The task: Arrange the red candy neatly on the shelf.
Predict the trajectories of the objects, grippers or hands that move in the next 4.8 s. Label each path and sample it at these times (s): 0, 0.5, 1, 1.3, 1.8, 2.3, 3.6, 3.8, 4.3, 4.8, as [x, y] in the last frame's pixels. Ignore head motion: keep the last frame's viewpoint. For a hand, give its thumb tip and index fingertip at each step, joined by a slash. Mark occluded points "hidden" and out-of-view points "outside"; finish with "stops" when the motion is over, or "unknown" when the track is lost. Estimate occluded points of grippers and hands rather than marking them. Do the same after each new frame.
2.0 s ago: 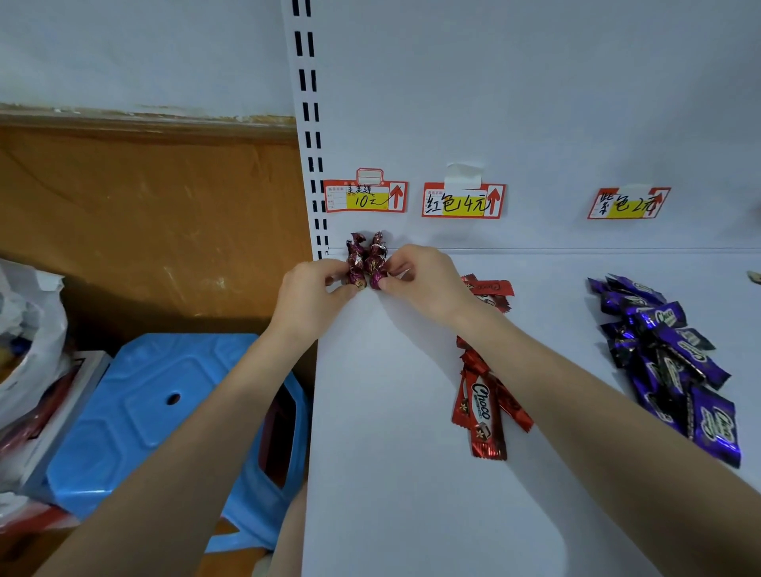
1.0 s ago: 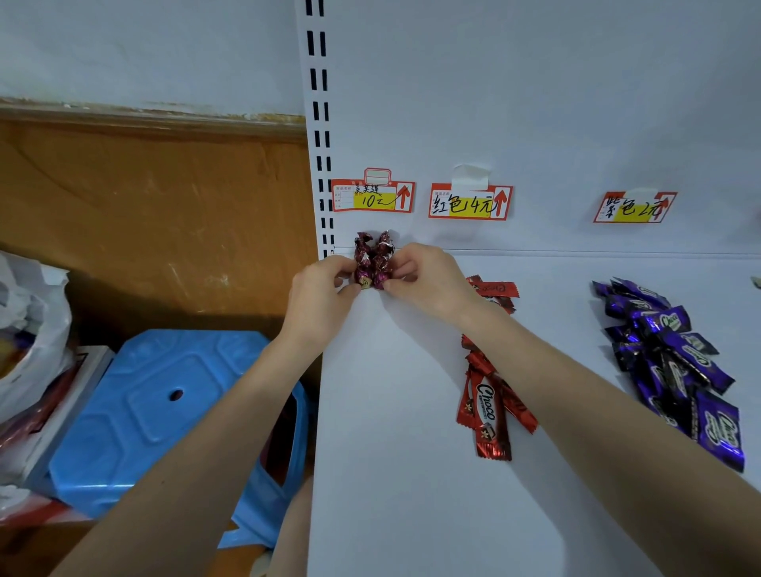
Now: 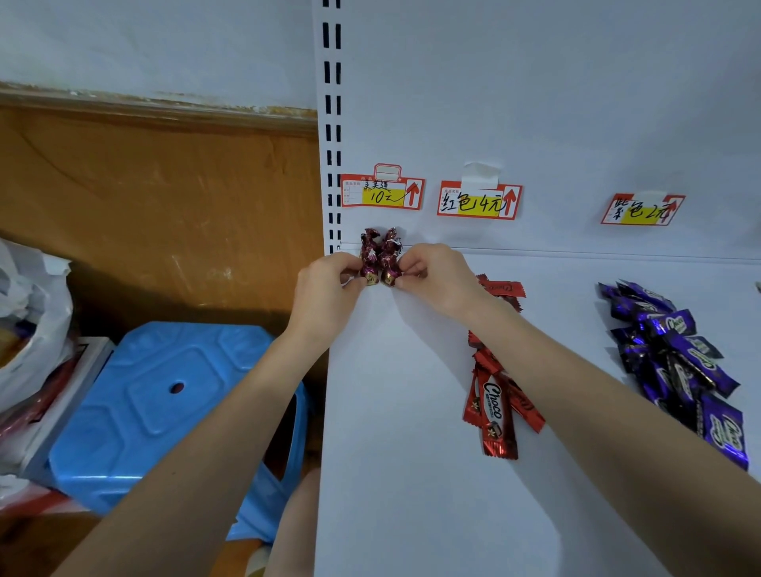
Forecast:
bunch of red Choco candy bars: [496, 376] [496, 376] [496, 376] [496, 376] [497, 374] [552, 466] [558, 511] [536, 509] [548, 506] [553, 498]
left hand: [361, 272]/[364, 259] [360, 272]/[361, 261] [354, 272]/[357, 252] [390, 327]/[392, 312] [482, 379]/[449, 335] [592, 483]/[477, 351] [505, 419]/[476, 445] [508, 482]/[473, 465] [507, 472]/[471, 469] [501, 474]/[475, 474]
right hand: [395, 279]/[394, 271] [391, 278]/[396, 266] [402, 275]/[399, 261] [503, 276]/[481, 271] [464, 303]/[453, 288] [525, 381]/[497, 356] [582, 408]/[572, 405] [562, 441]/[562, 422] [562, 465]/[546, 402] [541, 468]/[566, 457]

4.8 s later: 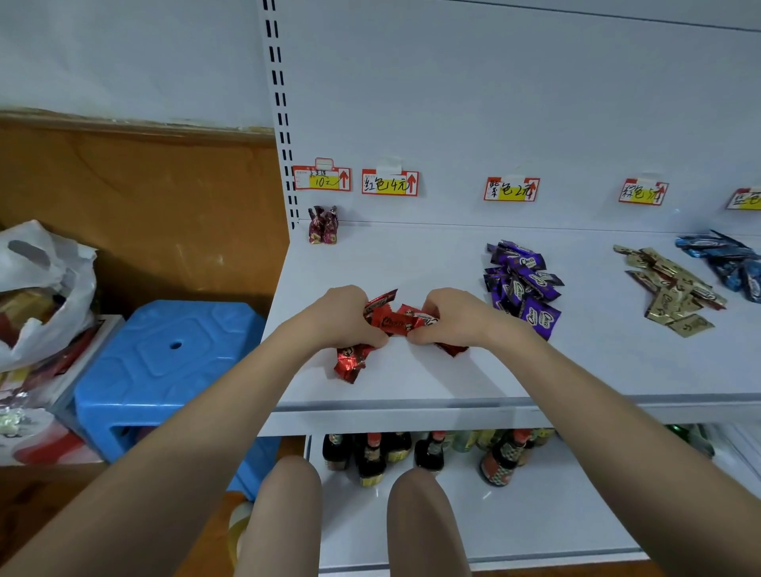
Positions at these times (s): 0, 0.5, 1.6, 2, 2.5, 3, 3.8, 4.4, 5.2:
bunch of red Choco candy bars: [390, 322] [335, 321] [330, 242] [337, 267] [335, 259] [317, 255] [308, 261] [311, 256] [325, 276]
red Choco candy bar: hidden hidden [359, 226] [383, 193] [390, 234] [374, 245] [365, 228] stops
left hand: [382, 339]/[358, 329] [345, 290]/[341, 296] [351, 229]/[348, 227] [349, 253]/[347, 254] [343, 245]/[340, 247] [326, 242]/[322, 243] [316, 246]/[311, 251] [318, 242]/[315, 245] [342, 261]/[333, 257]
right hand: [410, 337]/[429, 332] [404, 308]/[413, 301] [360, 233]/[345, 250] [394, 207]/[378, 215] [401, 234]/[395, 220] [381, 240]/[378, 230] [369, 234]/[368, 232] [371, 224]/[368, 219] [383, 257]/[370, 257]

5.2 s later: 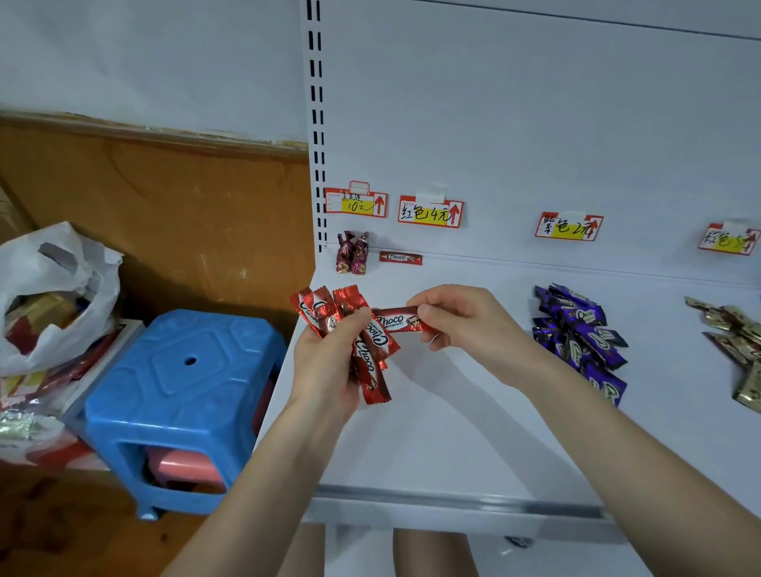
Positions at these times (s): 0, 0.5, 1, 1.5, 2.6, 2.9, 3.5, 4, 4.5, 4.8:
bunch of red Choco candy bars: [351, 334] [364, 329] [365, 294] [366, 297] [337, 304] [327, 304] [324, 302] [324, 303] [357, 308] [364, 313]
red Choco candy bar: [401, 320] [432, 312] [442, 262] stops
red Choco candy bar: hidden hidden hidden hidden [408, 303] [413, 289] [392, 267] [391, 266] [399, 268] [399, 268]
red Choco candy bar: hidden hidden hidden hidden hidden hidden hidden hidden [380, 290] [408, 301]
left hand: [371, 309]/[360, 301] [383, 306]/[375, 301] [378, 271]/[377, 269] [379, 271]/[375, 271] [355, 279]/[351, 274] [339, 280]/[330, 280] [337, 279]/[328, 278] [337, 280]/[327, 281] [378, 277]/[380, 272] [387, 287]/[382, 280]
right hand: [419, 308]/[404, 307] [437, 321]/[431, 298] [453, 262]/[450, 258] [441, 267]/[439, 263] [410, 318]/[408, 299] [418, 292]/[412, 285] [396, 274]/[394, 273] [399, 273]/[395, 264] [383, 298]/[384, 299] [419, 299]/[412, 308]

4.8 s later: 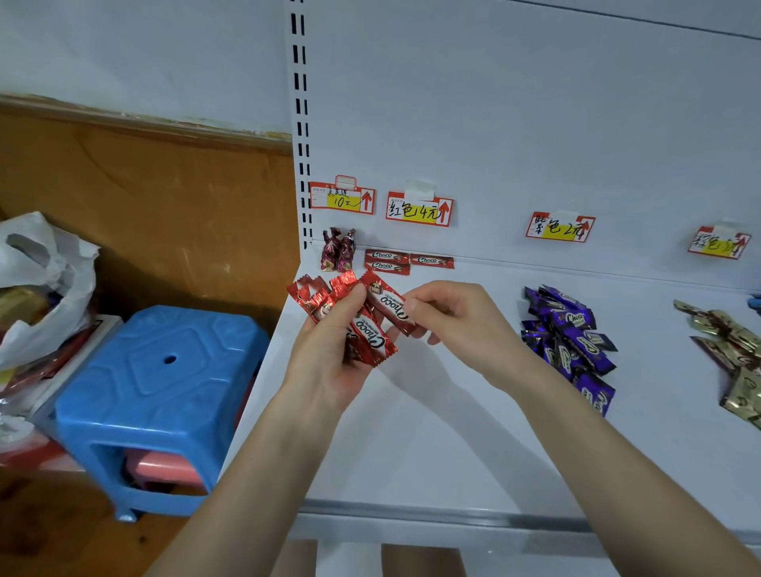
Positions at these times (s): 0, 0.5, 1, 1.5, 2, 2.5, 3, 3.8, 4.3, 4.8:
bunch of red Choco candy bars: [346, 315] [358, 309] [343, 302] [345, 302] [339, 300] [337, 310] [323, 315] [314, 318] stops
red Choco candy bar: [392, 303] [436, 282] [436, 285] [427, 271] stops
red Choco candy bar: hidden hidden hidden hidden hidden [380, 308] [407, 292] [378, 285] [378, 278] [383, 277]
left hand: [371, 288]/[367, 281] [379, 282]/[376, 287] [360, 281]/[356, 279] [361, 280]/[357, 282] [354, 281]/[355, 278] [362, 285]/[364, 279] [350, 284]/[344, 288] [304, 286]/[331, 301] [311, 294]/[328, 305] [309, 292]/[329, 299]
right hand: [404, 301]/[396, 311] [448, 277]/[460, 264] [438, 297]/[430, 287] [429, 282]/[426, 277] [424, 267]/[414, 264] [379, 316]/[382, 315] [408, 288]/[411, 271] [383, 289]/[378, 287] [383, 287]/[380, 284] [387, 277]/[381, 268]

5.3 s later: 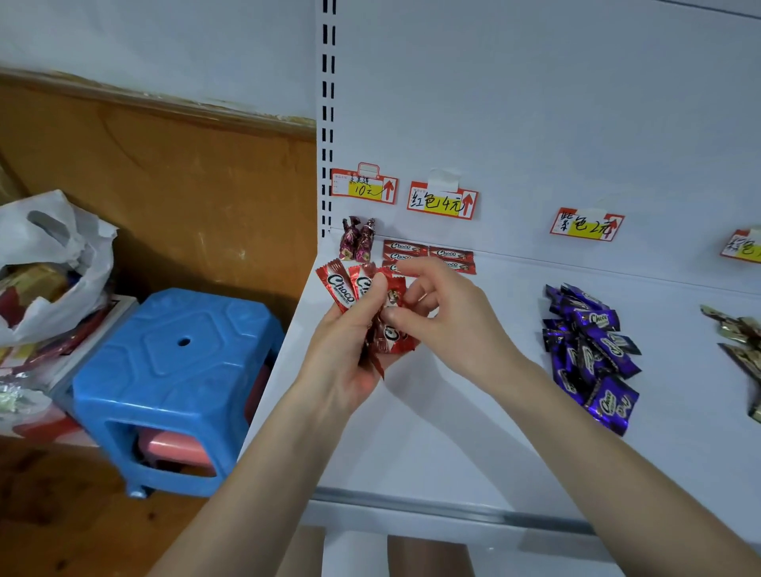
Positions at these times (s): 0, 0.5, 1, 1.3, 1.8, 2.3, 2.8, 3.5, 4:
bunch of red Choco candy bars: [363, 302] [380, 305] [366, 302] [366, 306] [364, 307] [362, 298] [329, 303] [325, 307] [323, 308]
red Choco candy bar: [392, 321] [452, 286] [466, 300] [451, 278] [447, 276] hidden hidden [456, 276] [456, 276]
red Choco candy bar: hidden hidden hidden hidden hidden [400, 311] [412, 303] [399, 284] [395, 282]
left hand: [390, 279]/[402, 274] [406, 301]/[404, 287] [388, 295]/[384, 285] [386, 299]/[383, 289] [382, 304]/[378, 293] [398, 292]/[394, 280] [347, 290]/[346, 282] [346, 297]/[337, 290] [344, 300]/[333, 294]
right hand: [382, 304]/[387, 263] [450, 275]/[456, 259] [466, 305]/[461, 305] [456, 283]/[451, 281] [453, 285]/[449, 281] [398, 283]/[403, 268] [430, 290]/[433, 281] [403, 289]/[401, 289] [403, 289]/[399, 288]

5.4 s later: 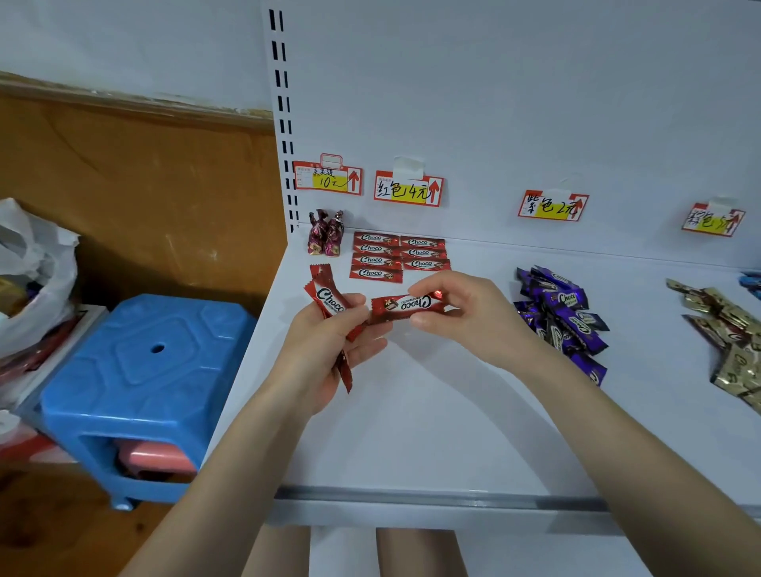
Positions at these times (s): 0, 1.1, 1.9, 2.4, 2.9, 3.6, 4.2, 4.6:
bunch of red Choco candy bars: [334, 313] [324, 315] [324, 315] [325, 312] [339, 318] [297, 327] [278, 333] [278, 334]
red Choco candy bar: [409, 306] [432, 312] [423, 281] [420, 277] hidden hidden [428, 279] [428, 279]
red Choco candy bar: hidden hidden [331, 298] [334, 294] [362, 293] [383, 298] [367, 290] [368, 288]
left hand: [368, 304]/[370, 299] [341, 294]/[343, 297] [341, 294]/[340, 293] [343, 296]/[341, 292] [365, 299]/[370, 299] [294, 277]/[322, 302] [284, 288]/[305, 300] [285, 289]/[304, 299]
right hand: [410, 319]/[410, 294] [432, 317]/[426, 310] [426, 290]/[426, 286] [424, 293]/[419, 283] [405, 256]/[401, 252] [373, 276]/[365, 273] [373, 300]/[369, 299] [375, 299]/[371, 295]

